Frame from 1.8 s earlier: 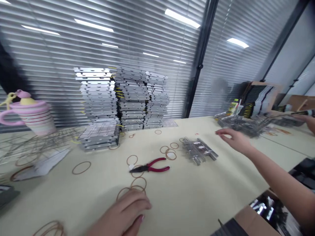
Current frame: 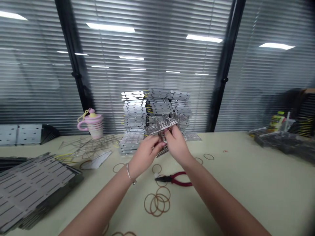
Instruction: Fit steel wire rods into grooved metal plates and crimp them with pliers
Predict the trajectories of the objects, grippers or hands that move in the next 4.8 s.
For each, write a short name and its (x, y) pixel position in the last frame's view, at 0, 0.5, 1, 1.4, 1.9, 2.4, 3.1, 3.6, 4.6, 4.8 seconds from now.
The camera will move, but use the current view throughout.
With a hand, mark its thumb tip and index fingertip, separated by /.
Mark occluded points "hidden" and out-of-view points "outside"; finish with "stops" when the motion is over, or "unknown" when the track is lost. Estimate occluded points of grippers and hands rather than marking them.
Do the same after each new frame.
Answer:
bundle of steel wire rod grids: (163, 131) (170, 132) (164, 137) (159, 146) (155, 143) (155, 144) (150, 149) (160, 145) (182, 137) (188, 134)
left hand: (164, 142)/(159, 151) (166, 147)/(158, 158) (143, 127)/(132, 141) (150, 139)/(146, 145) (145, 135)/(146, 137) (148, 148)/(151, 147) (132, 128)/(132, 130) (136, 123)/(132, 130) (140, 161)/(136, 160) (140, 161)/(136, 160)
right hand: (165, 128)/(162, 127) (173, 128)/(168, 127) (164, 134)/(160, 135) (162, 141)/(157, 141) (159, 144)/(150, 138) (158, 143)/(150, 138) (157, 147)/(150, 145) unknown

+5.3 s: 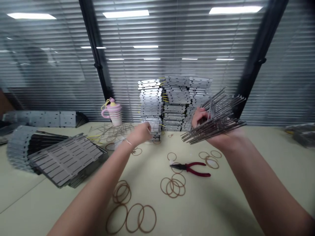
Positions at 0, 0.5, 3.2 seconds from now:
bundle of steel wire rod grids: (216, 118) (201, 122) (218, 199)
left hand: (152, 133)/(150, 131) (170, 116)/(177, 121) (219, 172)/(216, 176)
right hand: (205, 113)/(208, 107) (187, 116)/(191, 109) (216, 197)/(217, 197)

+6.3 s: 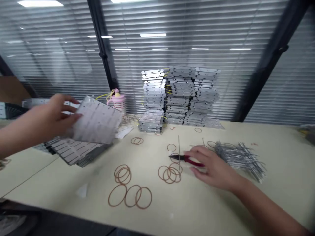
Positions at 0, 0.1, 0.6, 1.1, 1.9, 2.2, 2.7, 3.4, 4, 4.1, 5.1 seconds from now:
red-handled pliers: (185, 158) (185, 158) (185, 158) (185, 158) (185, 158) (185, 158) (185, 158) (185, 158) (186, 158) (188, 161) (183, 169)
grooved metal plate: hidden (123, 142) (186, 165) (188, 166) (187, 167) (187, 172) (175, 199) (174, 210) (152, 191) (151, 188) (149, 196)
steel wire rod grid with yellow tip: (186, 153) (190, 149) (183, 161) (182, 165) (181, 165) (181, 169) (178, 193) (173, 202) (155, 186) (154, 184) (152, 190)
right hand: (192, 168)/(183, 155) (197, 162)/(187, 149) (190, 165)/(185, 154) (186, 173)/(179, 161) (184, 177)/(176, 165) (179, 178)/(173, 168) (196, 157)/(192, 154) (190, 168)/(188, 165) (195, 165)/(189, 163) (197, 167)/(192, 167) (193, 168)/(186, 163)

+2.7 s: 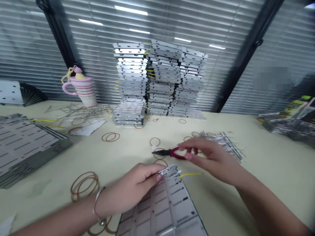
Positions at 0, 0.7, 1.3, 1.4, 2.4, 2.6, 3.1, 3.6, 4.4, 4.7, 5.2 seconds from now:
red-handled pliers: (171, 153) (171, 153) (172, 154) (175, 157) (169, 168) (171, 167) (171, 169) (170, 170) (171, 171) (172, 172) (175, 167)
grooved metal plate: (160, 210) (159, 224) (128, 207) (127, 201) (125, 213) (128, 217) (128, 217) (122, 217) (126, 219) (127, 220) (126, 213)
steel wire rod grid with yellow tip: (165, 205) (159, 218) (132, 201) (132, 196) (129, 206) (130, 211) (130, 210) (125, 210) (129, 211) (130, 213) (128, 208)
left hand: (165, 172)/(175, 175) (162, 181)/(170, 188) (148, 175)/(151, 185) (146, 175)/(150, 183) (145, 174)/(152, 180) (147, 174)/(153, 181) (148, 175)/(151, 185) (148, 176)/(153, 186) (148, 179)/(156, 185) (148, 179)/(155, 188) (148, 177)/(153, 189)
right hand: (187, 155)/(180, 151) (177, 167)/(175, 163) (181, 161)/(175, 159) (184, 164)/(179, 163) (179, 165)/(172, 160) (180, 165)/(177, 165) (180, 167)/(177, 166) (180, 167)/(177, 167) (180, 167)/(178, 168) (181, 167)/(179, 170) (184, 168)/(180, 167)

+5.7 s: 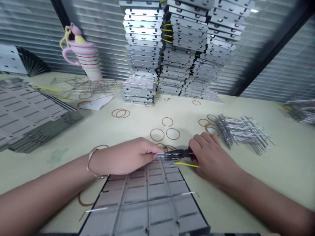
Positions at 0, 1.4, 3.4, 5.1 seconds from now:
red-handled pliers: (186, 153) (175, 148) (174, 136) (176, 139)
grooved metal plate: (145, 203) (112, 188) (126, 76) (140, 78)
steel wire rod grid with yellow tip: (147, 197) (116, 184) (125, 76) (140, 78)
left hand: (163, 157)/(168, 169) (147, 170)/(159, 175) (122, 57)/(124, 61) unknown
right hand: (198, 155)/(194, 155) (189, 140)/(176, 139) (183, 148)/(174, 139) (200, 130)/(196, 121)

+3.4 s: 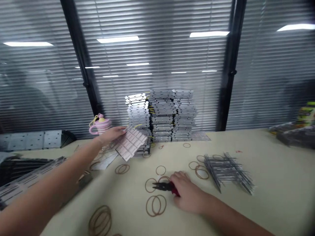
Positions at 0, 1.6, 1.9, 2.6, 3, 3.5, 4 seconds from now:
grooved metal plate: (131, 143) (141, 139) stops
grooved metal plate: (27, 180) (27, 180) (27, 180) (124, 184) (167, 186) (168, 189) (168, 190)
steel wire rod grid with yellow tip: (131, 142) (141, 139) stops
steel wire rod grid with yellow tip: hidden hidden hidden (190, 144) (165, 182) (165, 187) (165, 189)
right hand: (180, 199)/(172, 190) (188, 178)/(185, 168) (236, 173)/(224, 161) (191, 157)/(195, 141) (172, 190)/(174, 167) (169, 196)/(168, 172) (168, 203)/(165, 178)

